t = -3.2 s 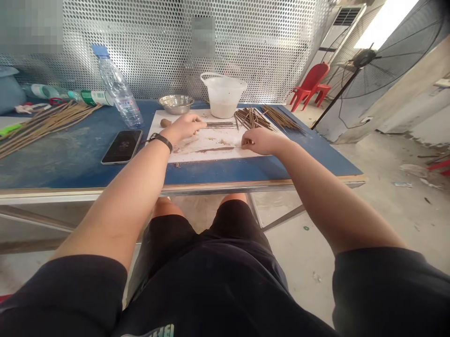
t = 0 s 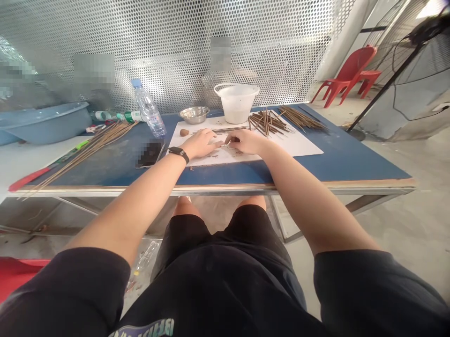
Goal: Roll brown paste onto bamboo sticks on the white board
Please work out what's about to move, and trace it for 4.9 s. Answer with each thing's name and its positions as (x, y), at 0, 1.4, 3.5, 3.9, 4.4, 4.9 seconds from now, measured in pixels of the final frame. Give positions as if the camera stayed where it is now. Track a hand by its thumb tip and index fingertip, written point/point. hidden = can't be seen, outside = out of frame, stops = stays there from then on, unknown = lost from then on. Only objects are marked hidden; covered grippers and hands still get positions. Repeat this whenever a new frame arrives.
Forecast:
paste-coated bamboo stick: (221, 146) (226, 145) (219, 146) (209, 154) (210, 154) (207, 149)
left hand: (222, 143)/(217, 139) (227, 147)/(220, 134) (212, 137)/(206, 133) (216, 167)/(210, 144) (220, 168)/(212, 148) (217, 162)/(210, 146)
right hand: (231, 145)/(226, 146) (229, 130)/(233, 141) (234, 137)/(235, 143) (212, 160)/(211, 165) (206, 160)/(207, 154) (206, 153)/(209, 150)

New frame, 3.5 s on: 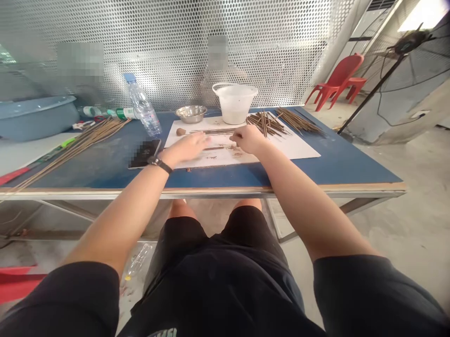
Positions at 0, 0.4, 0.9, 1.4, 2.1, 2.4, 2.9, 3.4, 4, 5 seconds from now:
paste-coated bamboo stick: (217, 147) (207, 155) (207, 155) (205, 149) (197, 156) (199, 159) (204, 158) (207, 156) (210, 154) (206, 157)
left hand: (210, 138)/(204, 133) (214, 169)/(207, 145) (218, 170)/(210, 148) (214, 164)/(207, 146) (212, 173)/(209, 150) (212, 179)/(210, 153) (215, 178)/(214, 154) (220, 176)/(214, 151) (228, 174)/(215, 150) (217, 177)/(207, 154)
right hand: (232, 138)/(233, 144) (209, 161)/(208, 166) (203, 161)/(204, 155) (204, 154)/(206, 151) (195, 161)/(194, 153) (194, 163)/(198, 161) (198, 163)/(204, 159) unknown

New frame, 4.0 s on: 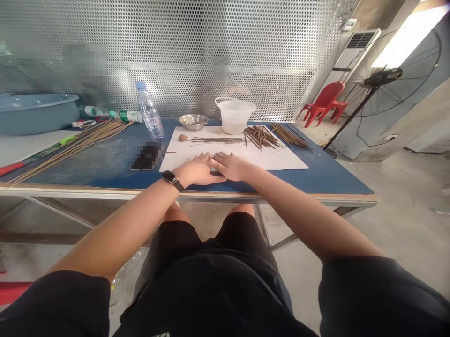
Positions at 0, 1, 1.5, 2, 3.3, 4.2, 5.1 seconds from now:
paste-coated bamboo stick: (210, 160) (207, 161) (210, 156) (213, 156) (219, 156) stops
left hand: (227, 179)/(215, 156) (216, 181)/(208, 160) (216, 174)/(209, 154) (216, 170)/(211, 151) (225, 170)/(219, 153) (229, 174)/(222, 154) (219, 166)/(213, 149)
right hand: (210, 161)/(208, 160) (208, 173)/(206, 172) (211, 168)/(208, 167) (213, 165)/(209, 164) (219, 165)/(214, 161) (221, 168)/(216, 164) (243, 158)/(243, 156)

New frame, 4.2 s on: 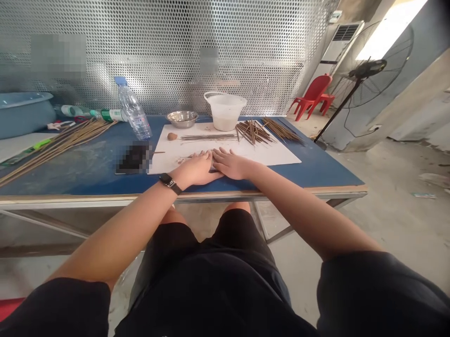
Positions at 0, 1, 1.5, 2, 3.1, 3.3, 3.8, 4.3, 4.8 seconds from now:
left hand: (222, 174)/(213, 153) (211, 165)/(205, 148) (177, 166)/(164, 157) (179, 166)/(160, 163) (207, 170)/(199, 162) unknown
right hand: (213, 168)/(208, 164) (235, 156)/(235, 154) (270, 151)/(283, 149) (272, 156)/(286, 156) (216, 165)/(219, 163) (203, 162)/(202, 164) (199, 167)/(199, 159) (202, 171)/(205, 162) (202, 159)/(205, 151)

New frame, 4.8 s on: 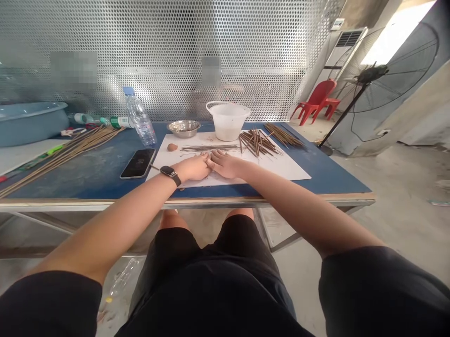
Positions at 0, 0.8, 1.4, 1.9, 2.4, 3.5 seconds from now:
paste-coated bamboo stick: (209, 157) (212, 162) (211, 163) (213, 161) (211, 164) (205, 165)
left hand: (211, 166)/(212, 154) (214, 172)/(214, 165) (214, 173)/(214, 165) (215, 168)/(216, 157) (214, 176)/(214, 167) (197, 144)/(192, 141)
right hand: (205, 164)/(208, 156) (210, 172)/(212, 161) (210, 172)/(212, 162) (209, 167)/(212, 157) (211, 177)/(214, 164) (219, 174)/(218, 164)

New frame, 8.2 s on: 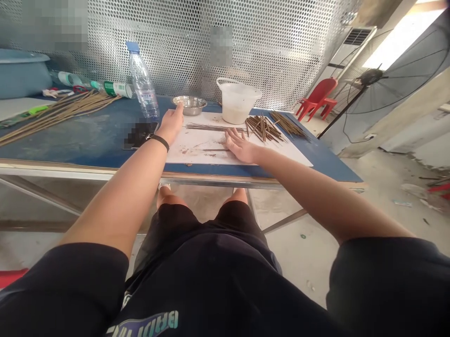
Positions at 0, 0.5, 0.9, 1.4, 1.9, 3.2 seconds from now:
paste-coated bamboo stick: (220, 150) (221, 146) (235, 150) (235, 146) (236, 149) (207, 146)
right hand: (224, 137)/(223, 132) (228, 151)/(229, 146) (232, 160)/(234, 146) (234, 151)/(232, 144) (238, 152)/(235, 146) (216, 160)/(209, 157)

